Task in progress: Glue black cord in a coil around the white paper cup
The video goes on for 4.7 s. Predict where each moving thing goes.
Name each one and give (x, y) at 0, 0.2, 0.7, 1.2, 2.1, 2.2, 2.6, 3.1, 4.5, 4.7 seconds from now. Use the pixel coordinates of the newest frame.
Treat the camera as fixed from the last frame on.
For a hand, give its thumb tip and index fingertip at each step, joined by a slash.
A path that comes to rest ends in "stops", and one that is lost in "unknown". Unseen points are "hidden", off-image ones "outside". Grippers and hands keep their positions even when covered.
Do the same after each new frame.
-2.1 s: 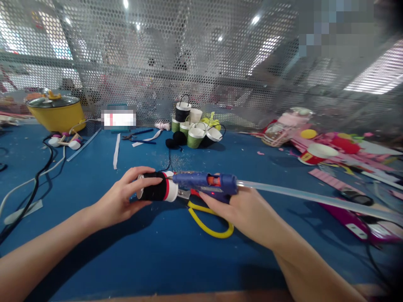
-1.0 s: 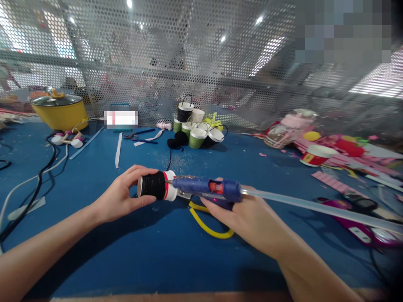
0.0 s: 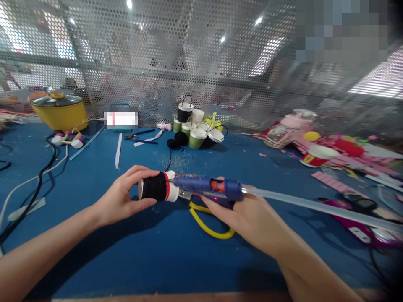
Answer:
white paper cup wrapped in black cord: (158, 187) (161, 190) (162, 188) (165, 192) (168, 208) (169, 209) (171, 205) (171, 204) (165, 201) (162, 195)
blue hot glue gun: (214, 187) (213, 184) (215, 160) (205, 166) (209, 167) (210, 168) (213, 169) (213, 169) (213, 169) (208, 167)
black cord with its ball: (171, 155) (171, 155) (171, 155) (171, 155) (178, 166) (177, 168) (175, 162) (173, 161) (170, 156) (170, 156)
left hand: (153, 198)/(160, 174) (154, 201)/(164, 179) (152, 199)/(162, 179) (153, 203)/(166, 186) (161, 217)/(169, 190) (161, 220)/(169, 191) (159, 219)/(171, 192) (156, 212)/(173, 202) (161, 211)/(168, 186) (157, 205)/(162, 179)
right hand: (206, 195)/(206, 199) (206, 191)/(204, 198) (205, 169)/(212, 176) (192, 159)/(198, 173) (173, 155)/(177, 165) (172, 157)/(177, 167) (168, 169)/(173, 177) (167, 174)/(171, 184) (202, 147)/(200, 155) (213, 175)/(213, 175)

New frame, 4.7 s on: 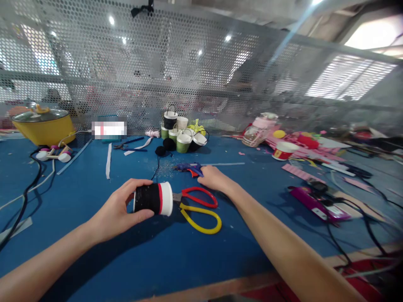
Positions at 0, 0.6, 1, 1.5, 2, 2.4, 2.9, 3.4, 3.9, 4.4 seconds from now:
white paper cup wrapped in black cord: (154, 199) (149, 192) (146, 189) (146, 189) (147, 190) stops
blue hot glue gun: (194, 169) (194, 162) (192, 183) (190, 188) (192, 184) (193, 182) (196, 183) stops
left hand: (150, 209)/(152, 184) (146, 202)/(149, 180) (147, 199)/(145, 177) (145, 200)/(145, 178) (145, 201)/(149, 180) (142, 200)/(151, 185) (143, 202)/(152, 188) (147, 204)/(151, 182) (148, 203)/(147, 180) (147, 205)/(149, 180)
right hand: (200, 176)/(200, 176) (191, 175)/(193, 177) (187, 197)/(185, 199) (188, 196)/(186, 200) (192, 191)/(186, 194) (192, 191)/(187, 195) (193, 192)/(188, 196) (193, 194)/(189, 198) (192, 197)/(192, 203) (193, 194)/(188, 199)

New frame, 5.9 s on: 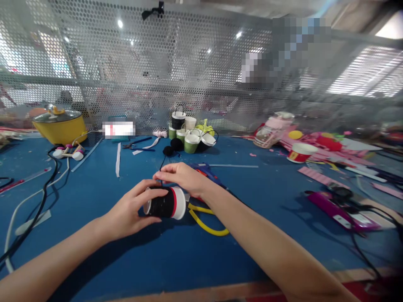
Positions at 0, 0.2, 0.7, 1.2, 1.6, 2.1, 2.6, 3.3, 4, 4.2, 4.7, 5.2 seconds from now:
white paper cup wrapped in black cord: (166, 203) (164, 201) (166, 208) (168, 208) (169, 208) (167, 203) (165, 201) (168, 209) (160, 191) (158, 189) stops
blue hot glue gun: (205, 169) (205, 169) (205, 169) (205, 169) (205, 169) (205, 169) (205, 169) (202, 164) (200, 161) (205, 165) (200, 187) (199, 189)
black cord with its ball: (162, 165) (170, 169) (175, 170) (170, 166) (168, 167) (169, 166) (168, 167) (170, 171) (173, 162) stops
left hand: (159, 215)/(167, 194) (160, 213)/(163, 181) (163, 218)/(166, 192) (162, 223)/(168, 192) (160, 221)/(170, 197) (161, 218)/(166, 188) (162, 209)/(163, 188) (164, 218)/(172, 194) (156, 201)/(160, 180) (154, 199)/(159, 178) stops
right hand: (153, 174)/(155, 181) (164, 164)/(168, 171) (171, 156)/(175, 165) (165, 170)/(170, 179) (161, 181)/(170, 188) (164, 179)/(176, 184) (164, 177)/(172, 183) (169, 160)/(175, 168) (203, 173)/(202, 169) (198, 179)/(200, 180) (196, 193)/(194, 197) (197, 196)/(195, 200)

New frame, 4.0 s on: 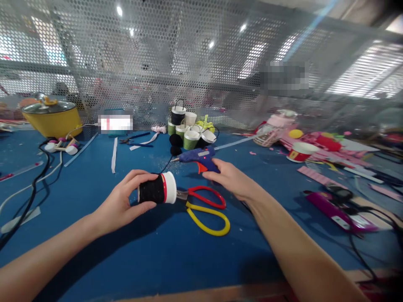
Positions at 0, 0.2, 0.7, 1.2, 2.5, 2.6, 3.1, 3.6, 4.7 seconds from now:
blue hot glue gun: (200, 158) (206, 163) (199, 186) (199, 188) (202, 184) (202, 183) (202, 181) (205, 185) (204, 177)
left hand: (152, 199)/(158, 178) (151, 197)/(157, 176) (150, 193)/(152, 172) (151, 195)/(154, 174) (152, 198)/(158, 177) (152, 200)/(159, 179) (151, 201)/(162, 185) (151, 200)/(158, 180) (152, 202)/(159, 181)
right hand: (202, 170)/(202, 167) (198, 177)/(200, 178) (195, 192)/(192, 196) (196, 195)/(194, 199) (200, 192)/(192, 196) (200, 190)/(192, 194) (201, 191)/(195, 197) (201, 192)/(195, 196) (196, 188)/(208, 203)

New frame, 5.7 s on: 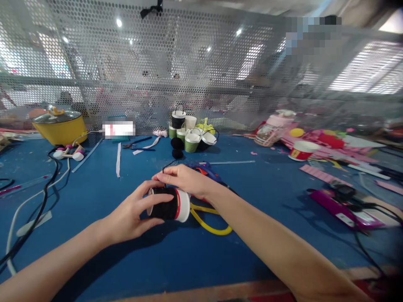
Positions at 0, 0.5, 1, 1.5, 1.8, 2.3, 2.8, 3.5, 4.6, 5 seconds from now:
white paper cup wrapped in black cord: (169, 204) (168, 205) (171, 209) (172, 208) (173, 208) (169, 203) (171, 209) (169, 203) (158, 188) (157, 187)
black cord with its ball: (169, 164) (180, 170) (176, 171) (178, 167) (176, 166) (176, 165) (173, 166) (172, 163) stops
left hand: (161, 217)/(173, 197) (164, 214)/(168, 189) (163, 223)/(171, 195) (162, 223)/(173, 201) (160, 217)/(175, 207) (166, 218)/(169, 187) (166, 218)/(170, 195) (163, 213)/(169, 187) (156, 197)/(153, 177) (155, 195)/(152, 176)
right hand: (154, 174)/(154, 187) (174, 157)/(171, 164) (167, 168)/(168, 177) (162, 185)/(170, 192) (163, 181)/(164, 191) (166, 179)/(167, 190) (165, 179)/(168, 186) (204, 157)/(206, 161) (206, 181)/(202, 177) (200, 190)/(212, 203)

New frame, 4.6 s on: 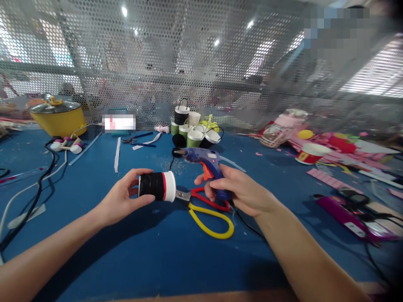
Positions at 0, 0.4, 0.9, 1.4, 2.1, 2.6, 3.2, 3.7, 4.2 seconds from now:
blue hot glue gun: (205, 160) (209, 171) (205, 184) (207, 187) (207, 185) (207, 184) (208, 190) (207, 194) (208, 185)
left hand: (154, 196)/(152, 174) (153, 194)/(151, 173) (152, 193)/(150, 173) (151, 194)/(152, 173) (151, 198)/(157, 178) (151, 198)/(160, 181) (152, 195)/(152, 174) (153, 191)/(149, 173) (154, 199)/(156, 177)
right hand: (208, 181)/(203, 177) (201, 190)/(214, 205) (196, 194)/(190, 196) (200, 194)/(195, 196) (204, 191)/(197, 196) (205, 189)/(198, 192) (205, 194)/(197, 201) (203, 198)/(204, 208) (205, 190)/(196, 194)

